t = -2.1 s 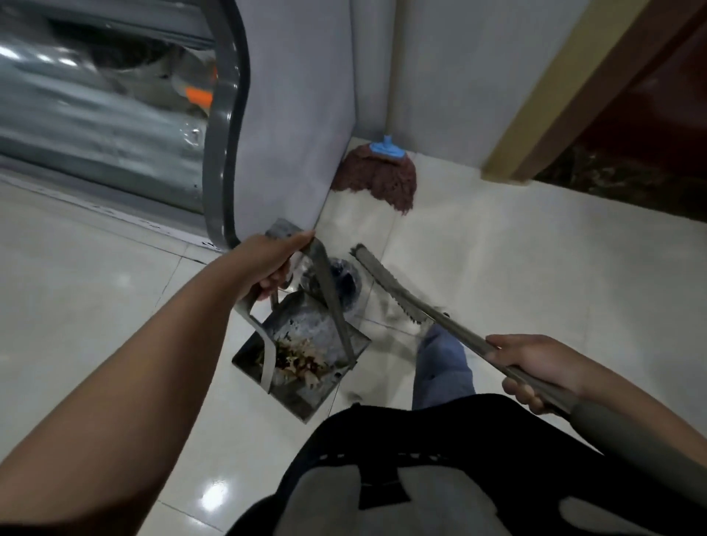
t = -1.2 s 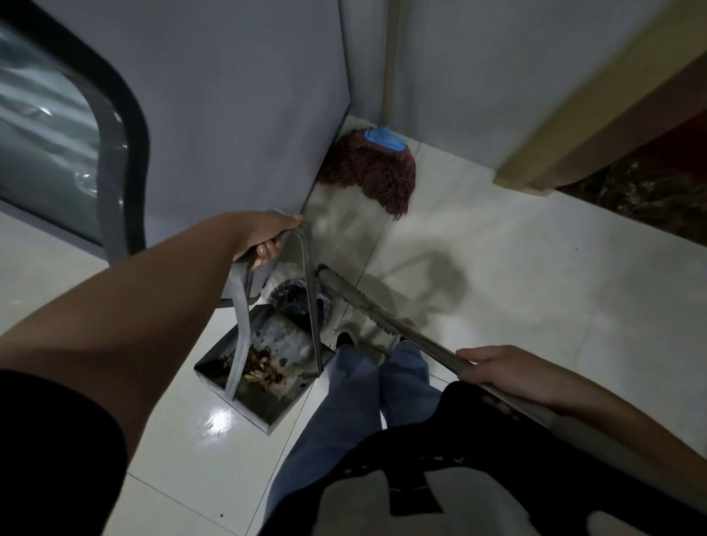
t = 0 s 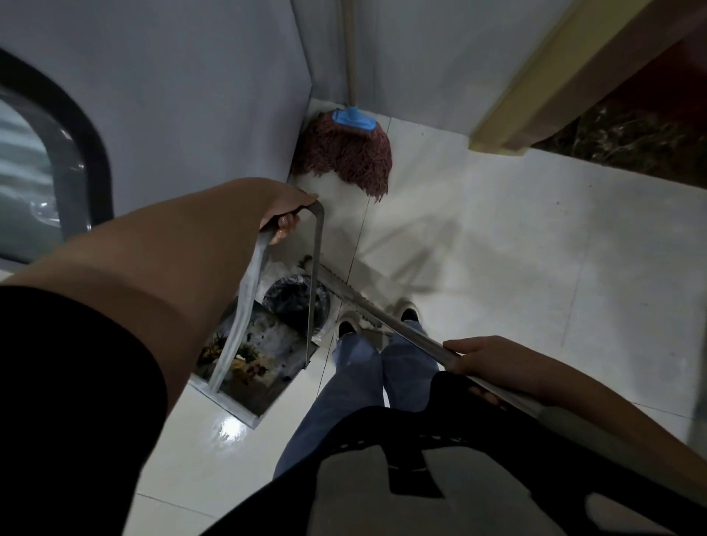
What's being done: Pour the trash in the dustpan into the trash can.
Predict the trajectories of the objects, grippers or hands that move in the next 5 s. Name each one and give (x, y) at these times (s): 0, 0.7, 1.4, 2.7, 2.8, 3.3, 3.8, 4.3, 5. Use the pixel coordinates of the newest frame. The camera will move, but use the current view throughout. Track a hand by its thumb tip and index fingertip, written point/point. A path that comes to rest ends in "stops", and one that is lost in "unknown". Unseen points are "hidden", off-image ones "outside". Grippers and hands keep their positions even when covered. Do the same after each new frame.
metal dustpan with long handle: (256, 359) (270, 365) (264, 377) (315, 410) (327, 422) outside (439, 467) (457, 435) (463, 438)
grey broom with yellow loop: (431, 348) (428, 345) (426, 344) (476, 327) (482, 332) (519, 391) (496, 305) (508, 346) (485, 355)
left hand: (318, 197)/(299, 216) (330, 194)/(318, 205) (327, 202)/(312, 222) (258, 285)/(252, 333) (247, 322)/(245, 374) outside (424, 481)/(441, 497) (440, 462)/(463, 475) (455, 453)/(482, 471)
right hand: (445, 367)/(437, 371) (445, 363)/(434, 366) (442, 364)/(432, 362) (496, 333)/(491, 332) (499, 335)/(491, 333) (529, 395)/(538, 402) (502, 312)/(497, 313) (517, 353)/(491, 342) (476, 354)/(477, 366)

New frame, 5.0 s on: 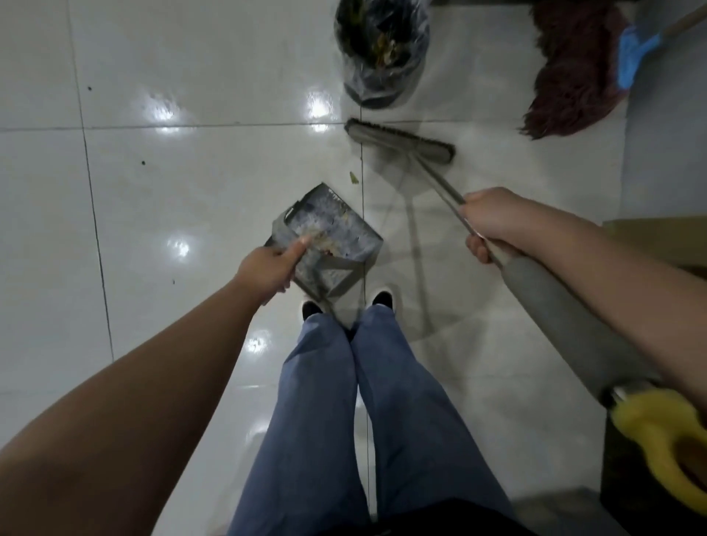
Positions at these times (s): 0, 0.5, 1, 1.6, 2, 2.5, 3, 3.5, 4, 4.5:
metal dustpan with long handle: (329, 239) (322, 241) (307, 251) (284, 268) (277, 271) (305, 207) outside outside outside outside
grey broom with yellow loop: (470, 219) (478, 308) (485, 254) (480, 277) (467, 269) outside outside outside outside outside
left hand: (309, 230)/(294, 277) (325, 223)/(313, 263) (308, 216)/(292, 263) (278, 238)/(262, 283) (268, 268)/(254, 300) (261, 52)/(214, 134) unknown
right hand: (463, 209)/(450, 213) (470, 301)/(454, 292) (484, 256)/(471, 232) (491, 285)/(478, 256) (475, 267)/(464, 250) outside outside outside outside outside

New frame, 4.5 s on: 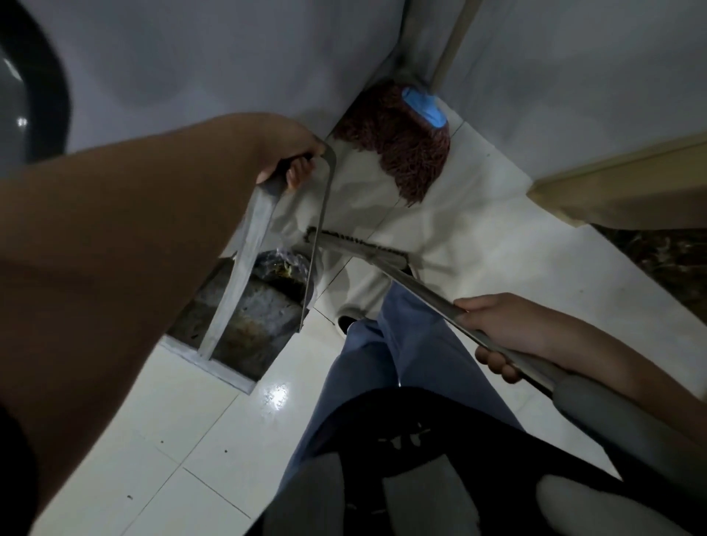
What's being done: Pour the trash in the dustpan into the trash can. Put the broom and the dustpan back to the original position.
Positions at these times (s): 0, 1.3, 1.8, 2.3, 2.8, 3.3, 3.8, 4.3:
metal dustpan with long handle: (237, 324) (286, 283) (332, 205) (348, 213) (367, 221) (354, 196) (349, 223) (348, 217)
grey broom with yellow loop: (453, 314) (512, 342) (676, 302) outside (650, 291) (556, 296) (510, 293) (497, 297)
left hand: (323, 154)/(316, 165) (151, 162)/(95, 241) (244, 204)/(274, 315) (395, 109)/(364, 193) (393, 194)/(361, 188) (349, 204)/(340, 179) (326, 203)/(338, 185) (333, 207)/(332, 193)
right hand: (457, 313)/(439, 311) (501, 320)/(481, 315) (648, 268)/(675, 303) outside (629, 278)/(640, 297) (547, 286)/(553, 301) (503, 284)/(513, 301) (484, 290)/(493, 299)

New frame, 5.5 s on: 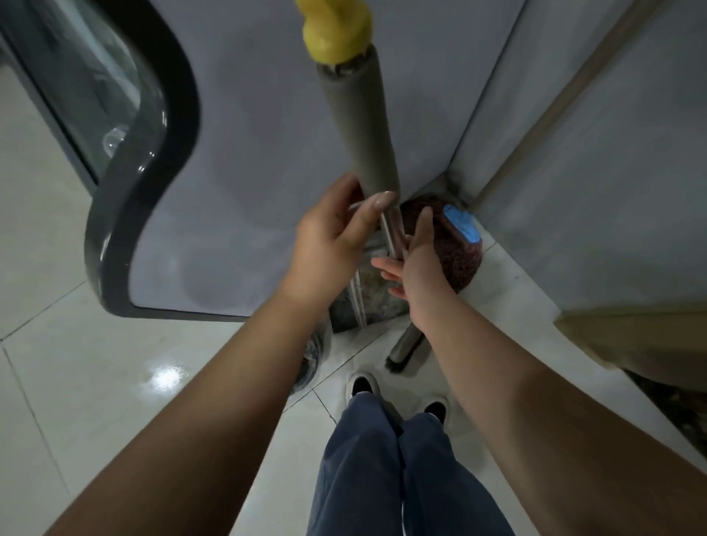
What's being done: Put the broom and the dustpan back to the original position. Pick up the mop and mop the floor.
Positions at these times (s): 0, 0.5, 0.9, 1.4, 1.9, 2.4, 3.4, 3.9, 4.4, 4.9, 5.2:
grey broom with yellow loop: (391, 227) (370, 224) (346, 220) (340, 222) stops
left hand: (393, 187)/(393, 185) (347, 177)/(351, 165) (335, 170)/(328, 189) (335, 205)/(341, 234) outside/(620, 5) outside unknown
right hand: (418, 214)/(387, 232) (378, 227)/(368, 238) (364, 201)/(349, 225) (398, 190)/(376, 223) outside/(696, 6) outside unknown

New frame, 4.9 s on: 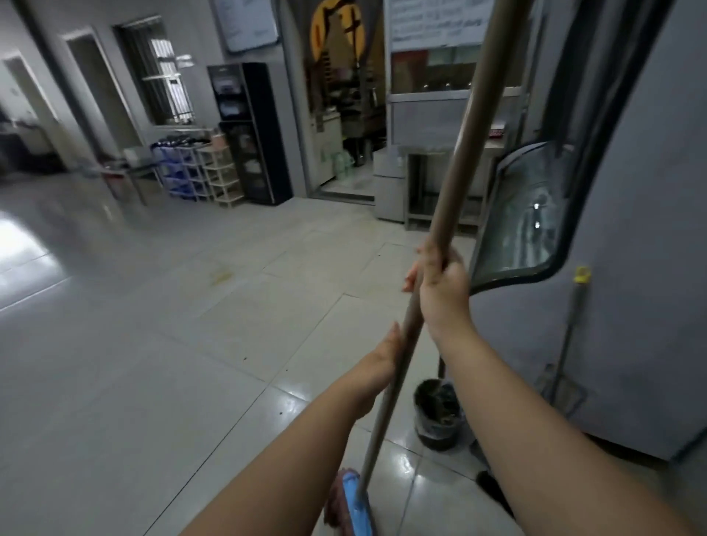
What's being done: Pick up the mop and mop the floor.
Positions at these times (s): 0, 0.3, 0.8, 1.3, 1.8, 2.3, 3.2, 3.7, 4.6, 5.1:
maroon string mop with blue fittings: (411, 326) (323, 370) (194, 425) outside outside outside (249, 500) (300, 416) outside (218, 432)
left hand: (395, 323)/(413, 325) (239, 363)/(277, 367) (170, 399)/(206, 407) outside outside outside outside (273, 456)/(276, 473) outside (168, 461)/(136, 491)
right hand: (415, 235)/(414, 253) (296, 367)/(306, 373) (219, 411)/(216, 414) outside outside outside (250, 497)/(247, 492) (296, 436)/(290, 441) outside (226, 436)/(205, 450)

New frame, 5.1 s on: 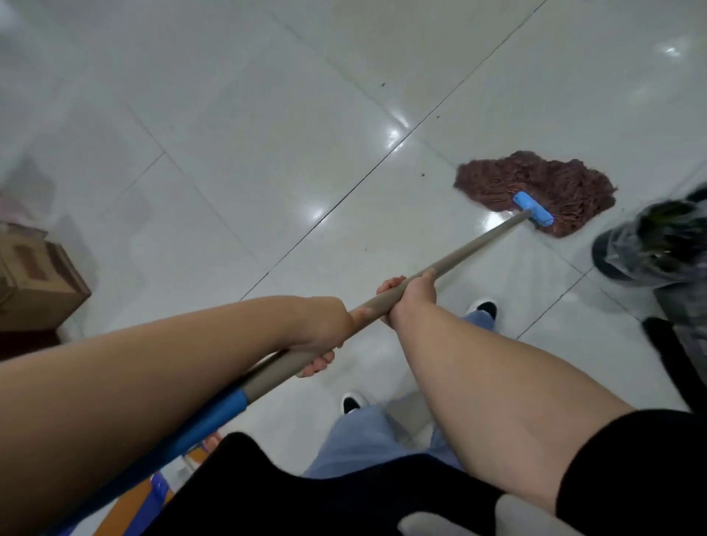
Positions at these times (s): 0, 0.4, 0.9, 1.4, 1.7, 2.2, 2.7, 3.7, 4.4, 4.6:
maroon string mop with blue fittings: (431, 273) (623, 127) outside outside outside outside outside outside outside outside
left hand: (372, 313)/(338, 347) (596, 135)/(556, 174) outside outside outside outside outside outside outside outside
right hand: (424, 261)/(401, 279) (583, 135)/(553, 147) outside outside outside outside outside outside outside outside

